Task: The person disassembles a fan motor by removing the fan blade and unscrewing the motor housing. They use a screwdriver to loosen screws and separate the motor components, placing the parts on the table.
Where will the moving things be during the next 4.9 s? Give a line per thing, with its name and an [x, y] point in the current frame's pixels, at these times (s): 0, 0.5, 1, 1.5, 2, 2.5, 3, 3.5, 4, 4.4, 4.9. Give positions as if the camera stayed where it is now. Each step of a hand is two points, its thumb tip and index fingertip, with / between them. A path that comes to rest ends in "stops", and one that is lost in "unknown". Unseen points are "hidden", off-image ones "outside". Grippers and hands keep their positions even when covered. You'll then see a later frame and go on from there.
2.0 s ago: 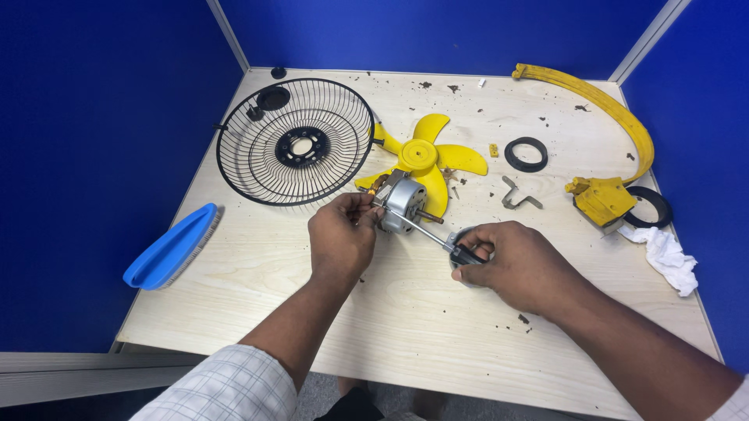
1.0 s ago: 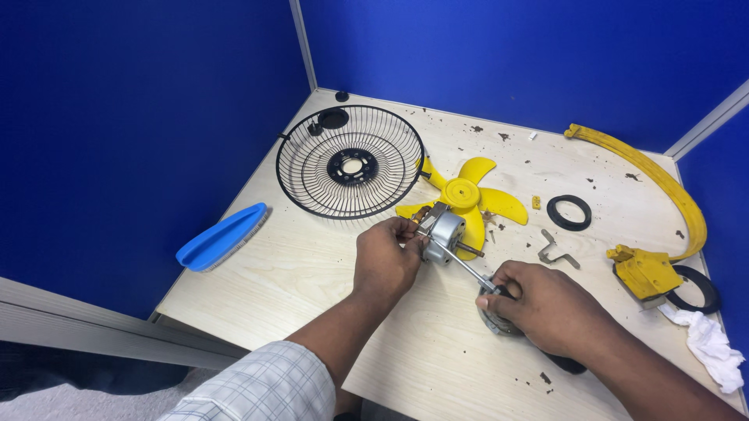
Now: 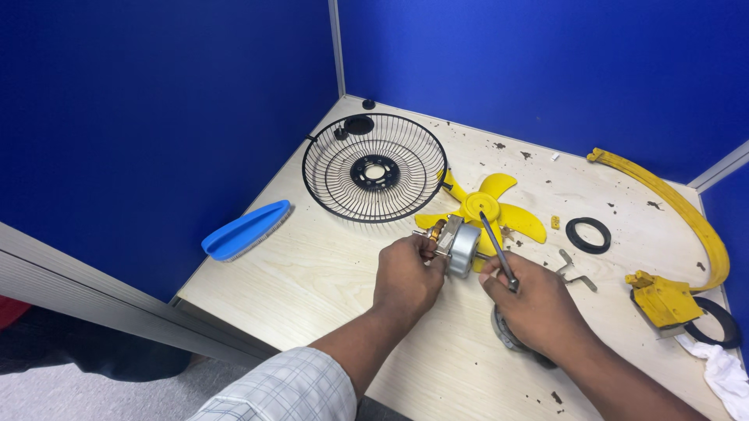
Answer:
black-handled flathead screwdriver: [513, 283] [489, 270] [481, 258] [482, 255] [486, 262] stops
left hand: [443, 260]/[434, 254] [454, 257]/[441, 251] [462, 256]/[448, 246] [461, 262]/[448, 254] [449, 256]/[449, 255] [451, 255]/[456, 257] [449, 256]/[454, 258] stops
right hand: [484, 285]/[491, 285] [465, 267]/[466, 260] [469, 260]/[476, 261] [469, 263]/[479, 262] [473, 263]/[481, 256] [472, 259]/[480, 257] stops

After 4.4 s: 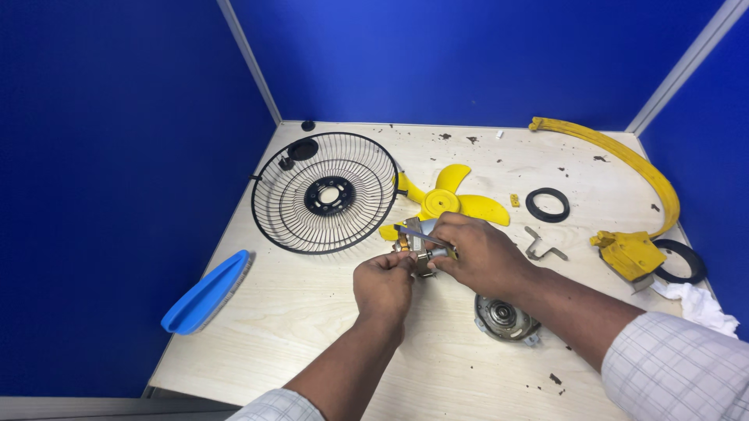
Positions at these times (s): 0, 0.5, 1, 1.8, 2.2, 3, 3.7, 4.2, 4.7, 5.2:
black-handled flathead screwdriver: [449, 248] [448, 252] [447, 252] [450, 248] [448, 253] [450, 252] [474, 255] [482, 262] [462, 287] [391, 274]
small metal bolt: hidden hidden hidden hidden hidden hidden hidden hidden [439, 300] [367, 285]
tiny metal nut: hidden hidden hidden hidden hidden hidden hidden hidden [410, 291] [345, 292]
left hand: [414, 259]/[416, 260] [410, 259]/[413, 261] [411, 258]/[413, 262] [412, 260]/[412, 264] [409, 260]/[410, 263] [411, 257]/[411, 260] [413, 261]/[417, 262] [417, 270]/[421, 273] [409, 296]/[408, 292] [338, 293]/[339, 292]
right hand: [431, 264]/[432, 249] [432, 261]/[433, 254] [433, 261]/[436, 253] [433, 265]/[432, 253] [432, 265]/[435, 253] [433, 262]/[435, 251] [451, 264]/[453, 255] [461, 278]/[463, 268] [448, 303]/[446, 294] [373, 291]/[378, 288]

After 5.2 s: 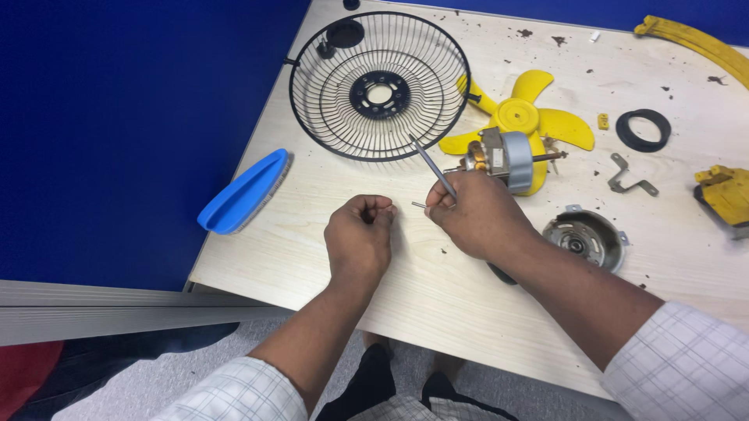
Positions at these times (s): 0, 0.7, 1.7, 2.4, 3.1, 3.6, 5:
black-handled flathead screwdriver: [454, 196] [386, 177] [540, 218] [584, 224] [537, 232] [555, 232] [570, 237]
silver fan motor: [501, 161] [501, 161] [487, 157] [505, 178] [486, 198] [493, 197] [503, 178]
small metal bolt: [419, 205] [355, 182] [369, 196] stops
tiny metal nut: [391, 208] [345, 186] [352, 200] stops
left hand: [389, 209]/[388, 208] [345, 191]/[342, 184] [487, 160]/[453, 129] [495, 189]/[491, 138] [470, 193]/[459, 174] [469, 188]/[463, 169] [475, 174]/[468, 158]
right hand: [431, 213]/[436, 210] [374, 191]/[377, 190] [526, 187]/[510, 192] [560, 225]/[557, 206] [506, 206]/[514, 219] [547, 241]/[547, 207] [576, 261]/[573, 237]

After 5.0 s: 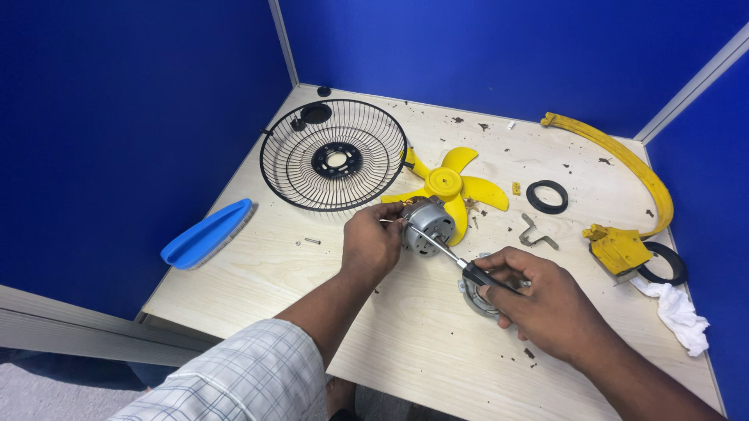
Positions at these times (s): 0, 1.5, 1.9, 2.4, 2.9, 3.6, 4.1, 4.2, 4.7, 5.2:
black-handled flathead screwdriver: [475, 274] [481, 264] [486, 266] [485, 265] [507, 266] [553, 280] [559, 280] [559, 279] [557, 280] [553, 285]
silver fan motor: [426, 226] [425, 226] [428, 225] [430, 224] [460, 217] [512, 217] stops
yellow five-blade fan propeller: [444, 182] [444, 182] [444, 182] [444, 182] [448, 176] [482, 170] [491, 169] stops
left hand: [403, 222]/[400, 210] [403, 222]/[401, 211] [404, 219]/[400, 211] [409, 221]/[401, 210] [439, 214]/[434, 203] [489, 212]/[485, 200] stops
right hand: [479, 293]/[480, 274] [500, 288]/[498, 264] [500, 285]/[495, 277] [493, 285]/[494, 278] [512, 285]/[519, 283] [551, 297]/[558, 301] [558, 293]/[566, 294] [559, 293]/[567, 292] [560, 295]/[567, 294] [562, 298]/[563, 299]

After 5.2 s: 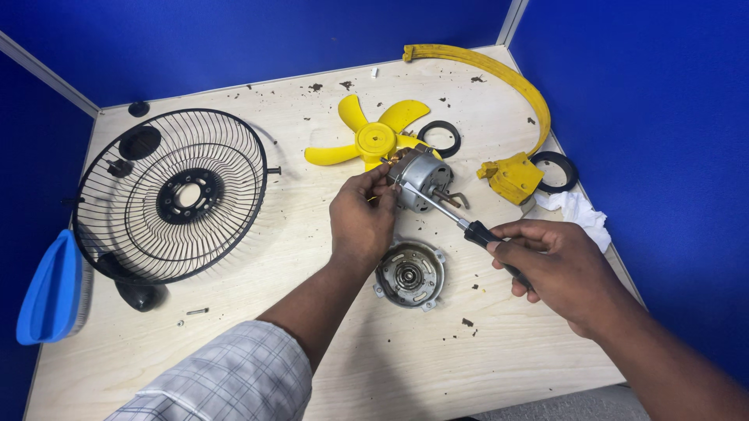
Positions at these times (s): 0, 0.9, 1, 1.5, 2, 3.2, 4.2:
black-handled flathead screwdriver: [477, 234] [475, 236] [474, 236] [475, 237] [474, 235] [471, 223] [446, 229]
silver fan motor: [420, 178] [419, 180] [419, 179] [421, 180] [421, 180] [418, 177] [383, 193]
left hand: [394, 189]/[384, 171] [395, 189]/[386, 174] [394, 189]/[386, 173] [394, 190]/[387, 171] [396, 191]/[389, 171] [392, 184]/[383, 173] [359, 206]/[348, 191]
right hand: [489, 246]/[490, 242] [492, 244]/[485, 247] [491, 243]/[485, 246] [495, 243]/[484, 249] [489, 242]/[481, 245] [500, 236]/[507, 258] [472, 241]/[471, 234]

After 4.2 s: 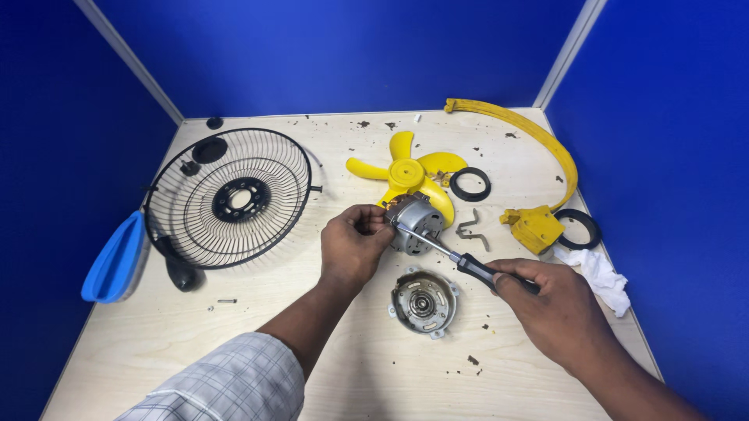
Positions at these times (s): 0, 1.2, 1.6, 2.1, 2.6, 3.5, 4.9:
black-handled flathead screwdriver: [469, 265] [448, 273] stops
silver fan motor: [414, 223] [393, 231] stops
left hand: [390, 231]/[382, 217] [370, 241]/[362, 230] stops
right hand: [493, 280]/[493, 274] [480, 289]/[473, 288] [469, 298]/[475, 283] [482, 275]/[491, 305] [484, 289]/[487, 288] [476, 277]/[481, 298] [464, 291]/[474, 286]

